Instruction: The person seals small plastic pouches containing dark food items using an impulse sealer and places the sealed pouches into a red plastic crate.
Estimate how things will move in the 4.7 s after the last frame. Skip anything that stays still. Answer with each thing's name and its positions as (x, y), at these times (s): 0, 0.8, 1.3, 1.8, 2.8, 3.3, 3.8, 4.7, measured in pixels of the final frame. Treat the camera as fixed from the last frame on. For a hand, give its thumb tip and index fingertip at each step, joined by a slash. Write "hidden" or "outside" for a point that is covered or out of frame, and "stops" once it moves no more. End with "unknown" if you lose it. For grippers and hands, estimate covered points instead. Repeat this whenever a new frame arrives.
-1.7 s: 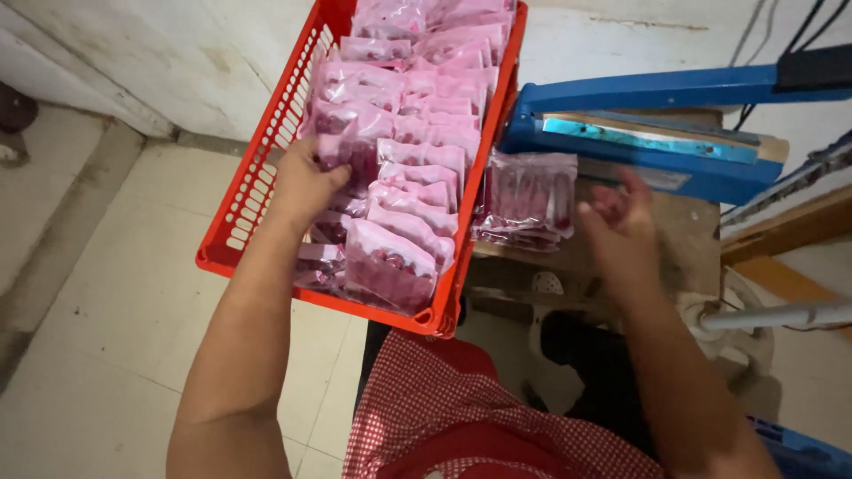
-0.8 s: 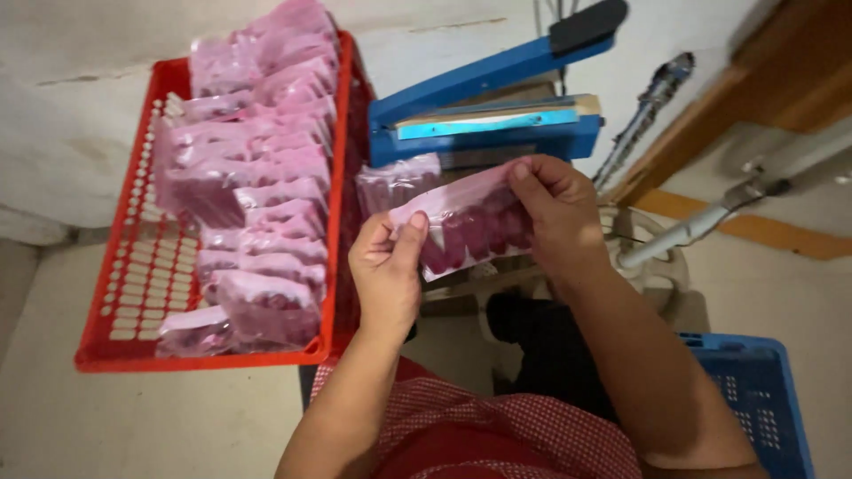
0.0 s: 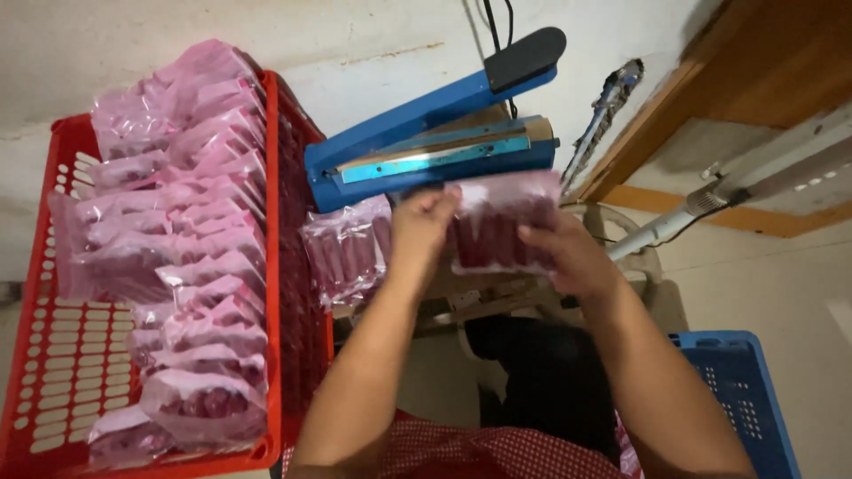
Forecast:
blue impulse sealer: (433, 133) (433, 133) (399, 155) (468, 139) (455, 138) (439, 129) stops
pink pouch of dark food: (506, 224) (451, 168) (469, 179) (468, 179) (460, 179) (454, 172) (437, 246) (446, 237)
left hand: (457, 194)/(457, 201) (473, 28)/(455, 54) (487, 90)/(475, 108) (481, 96)/(475, 108) (474, 83)/(485, 69) (483, 16)/(458, 59) (161, 70)/(134, 99) (56, 283)/(59, 296)
right hand: (483, 226)/(491, 221) (468, 165)/(456, 164) (472, 167)/(460, 163) (468, 163)/(457, 168) (468, 174)/(452, 172) (468, 170)/(452, 165) (453, 242)/(455, 217) (466, 258)/(471, 237)

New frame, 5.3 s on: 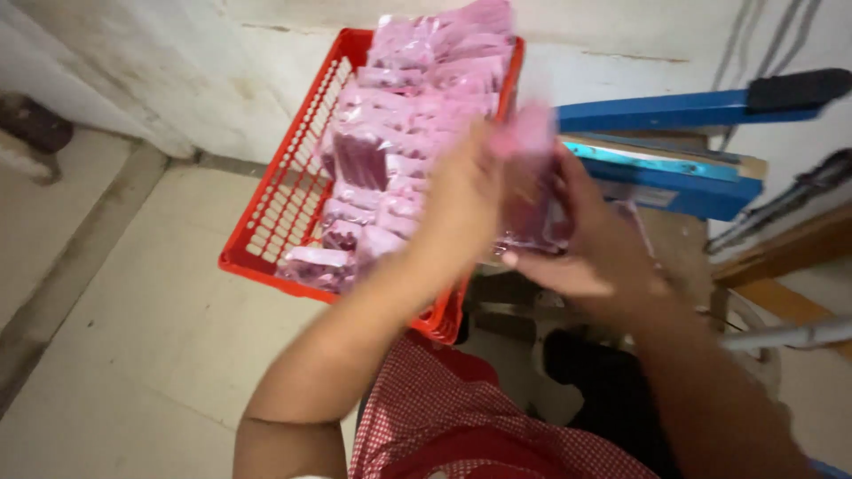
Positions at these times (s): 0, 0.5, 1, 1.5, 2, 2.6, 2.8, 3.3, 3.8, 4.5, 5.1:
blue impulse sealer: (652, 140) (652, 140) (652, 140) (652, 140) (652, 140) (664, 144) (586, 144) (667, 146) (680, 138) (660, 148) (643, 136)
pink pouch of dark food: (526, 173) (672, 253) (669, 257) (699, 241) (645, 171) (637, 183) (634, 190) (630, 189) (630, 180) (637, 184) (628, 175)
left hand: (517, 109)/(522, 176) (607, 249)/(582, 190) (640, 229)/(636, 215) (668, 207)/(664, 203) (590, 149)/(576, 141) (744, 86)/(694, 114) (731, 104)/(687, 127) (734, 106)/(683, 128) (737, 92)/(692, 114) (697, 115)/(707, 107) (741, 25)/(689, 57)
right hand: (517, 253)/(564, 145) (655, 273)/(666, 230) (748, 241)/(728, 244) (703, 242)/(706, 220) (661, 172)/(643, 177) (646, 181)/(636, 176) stops

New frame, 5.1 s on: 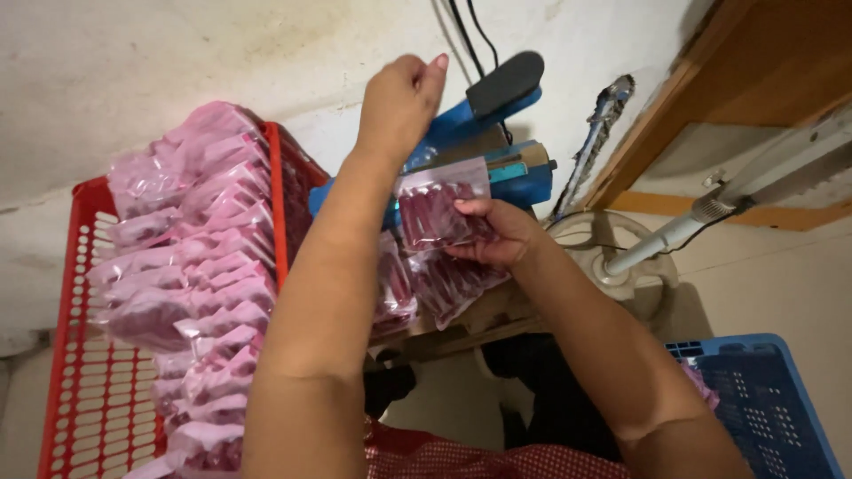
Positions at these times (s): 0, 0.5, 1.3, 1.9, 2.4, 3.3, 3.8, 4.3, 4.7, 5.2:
pink pouch of dark food: (443, 205) (443, 261) stops
pink pouch of dark food: hidden hidden (123, 315) (34, 340) (244, 365) (450, 396) (453, 390) (506, 430) (504, 372) (517, 348)
right hand: (456, 208)/(450, 201) (454, 258)/(466, 205) (515, 291)/(519, 270) (454, 309)/(451, 269) (280, 342)/(257, 286) (493, 376)/(477, 342) (485, 385)/(495, 375) (567, 478)/(497, 308) (526, 372)/(515, 348) (537, 353)/(529, 332)

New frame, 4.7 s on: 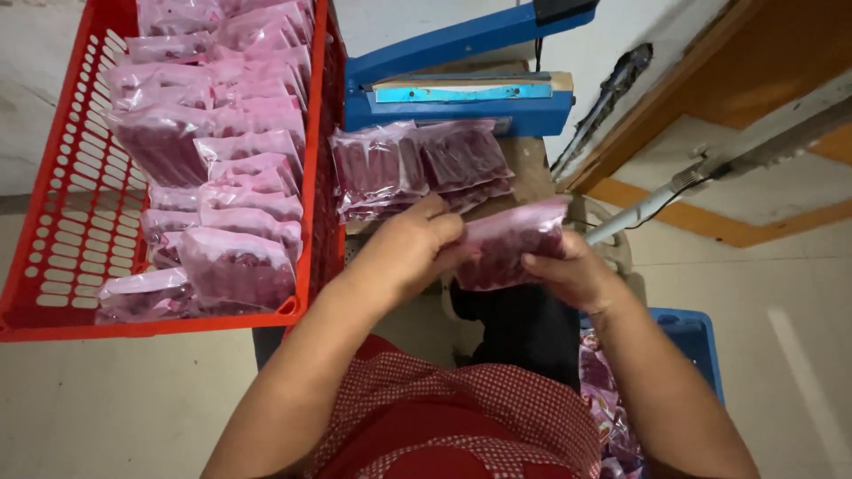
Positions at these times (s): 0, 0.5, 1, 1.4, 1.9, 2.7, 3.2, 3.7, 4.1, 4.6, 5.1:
blue impulse sealer: (459, 73) (459, 73) (459, 73) (459, 73) (459, 73) (481, 83) (486, 64) (475, 98) (472, 85) (465, 83) (465, 83)
pink pouch of dark food: (510, 246) (529, 223) (531, 168) (468, 102) (462, 107) (468, 123) (462, 109) (468, 122) (464, 119) (455, 111) (464, 161)
left hand: (477, 248)/(456, 239) (481, 217)/(472, 200) (503, 180)/(484, 155) (441, 99)/(418, 87) outside (503, 23)/(484, 44) outside/(485, 13) (498, 24)/(480, 42) outside/(489, 31) outside (434, 152)/(417, 131)
right hand: (523, 261)/(517, 238) (541, 237)/(538, 218) (538, 173)/(540, 163) (482, 91)/(475, 112) (472, 103)/(464, 104) (471, 107)/(459, 111) (472, 105)/(467, 102) (469, 111)/(461, 110) (471, 111)/(466, 105) (469, 112)/(462, 106) (479, 144)/(500, 138)

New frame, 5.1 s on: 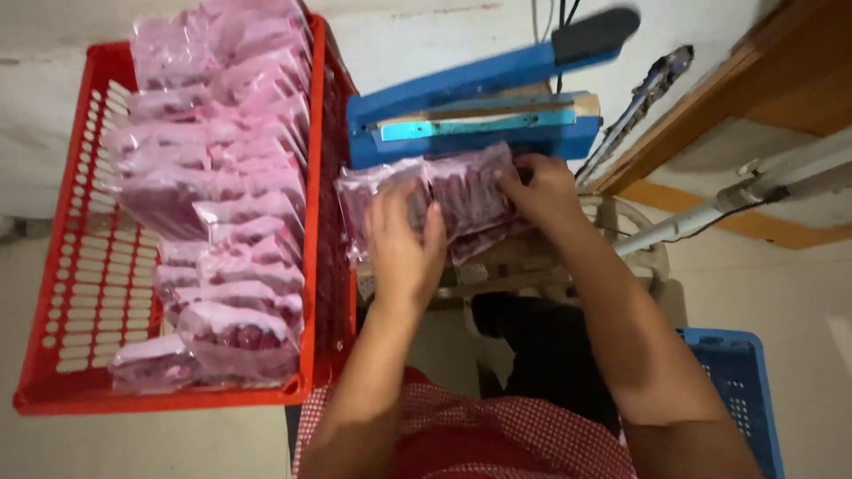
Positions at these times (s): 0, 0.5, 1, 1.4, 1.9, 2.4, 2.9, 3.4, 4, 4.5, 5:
pink pouch of dark food: (486, 241) (486, 241) (498, 271) (533, 297) (490, 272) hidden hidden hidden hidden hidden hidden
pink pouch of dark food: (473, 190) (471, 197) (514, 225) (554, 253) (509, 225) (789, 472) hidden hidden hidden hidden hidden
stack of pink pouches: (379, 206) (389, 203) (414, 209) (421, 207) (437, 207) (712, 408) hidden hidden hidden hidden hidden
pink pouch of dark food: hidden hidden hidden hidden hidden hidden hidden (138, 226) (151, 216) (304, 246) (430, 253)
left hand: (433, 204)/(414, 183) (391, 212)/(342, 202) (414, 212)/(365, 200) (425, 206)/(370, 186) (456, 225)/(411, 183) (693, 416)/(693, 343) (584, 445)/(600, 412) (77, 242)/(47, 211) (132, 215)/(106, 217) (278, 282)/(218, 234) (386, 255)/(359, 222)
right hand: (487, 174)/(512, 163) (457, 207)/(495, 188) (496, 230)/(528, 204) (557, 261)/(568, 239) (529, 226)/(514, 201) outside/(783, 459) (714, 428)/(696, 387) (559, 345)/(578, 308) (488, 340)/(473, 302) (341, 228)/(338, 218) (490, 206)/(488, 201)

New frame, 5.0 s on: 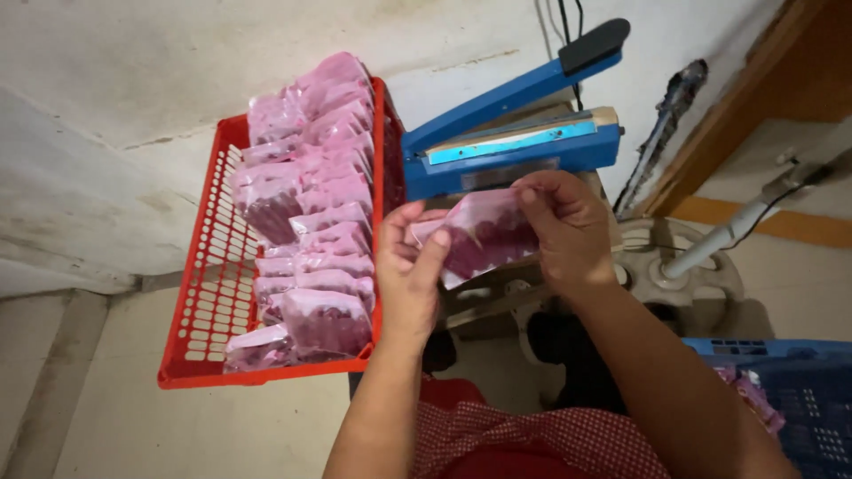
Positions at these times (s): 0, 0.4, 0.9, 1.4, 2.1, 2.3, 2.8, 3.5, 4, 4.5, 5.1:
blue impulse sealer: (513, 122) (513, 122) (513, 122) (513, 122) (544, 120) (543, 125) (537, 128) (544, 126) (524, 125) (515, 119) (515, 119)
pink pouch of dark food: (482, 236) (522, 241) (553, 217) (508, 156) (521, 172) (523, 172) (519, 172) (522, 173) (518, 167) (506, 161) (505, 202)
left hand: (446, 228)/(422, 207) (480, 222)/(467, 216) (517, 183)/(512, 184) (449, 145)/(442, 153) (562, 59)/(537, 86) (558, 71)/(537, 100) (558, 72)/(538, 93) (550, 75)/(535, 94) (536, 76)/(550, 59) (520, 8)/(501, 37) (241, 159)/(228, 173)
right hand: (529, 187)/(526, 184) (595, 220)/(574, 151) (559, 227)/(557, 214) (516, 144)/(513, 149) (524, 153)/(513, 152) (523, 152)/(513, 150) (518, 149)/(512, 159) (523, 155)/(510, 157) (521, 152)/(511, 153) (519, 153)/(508, 153) (515, 199)/(531, 161)

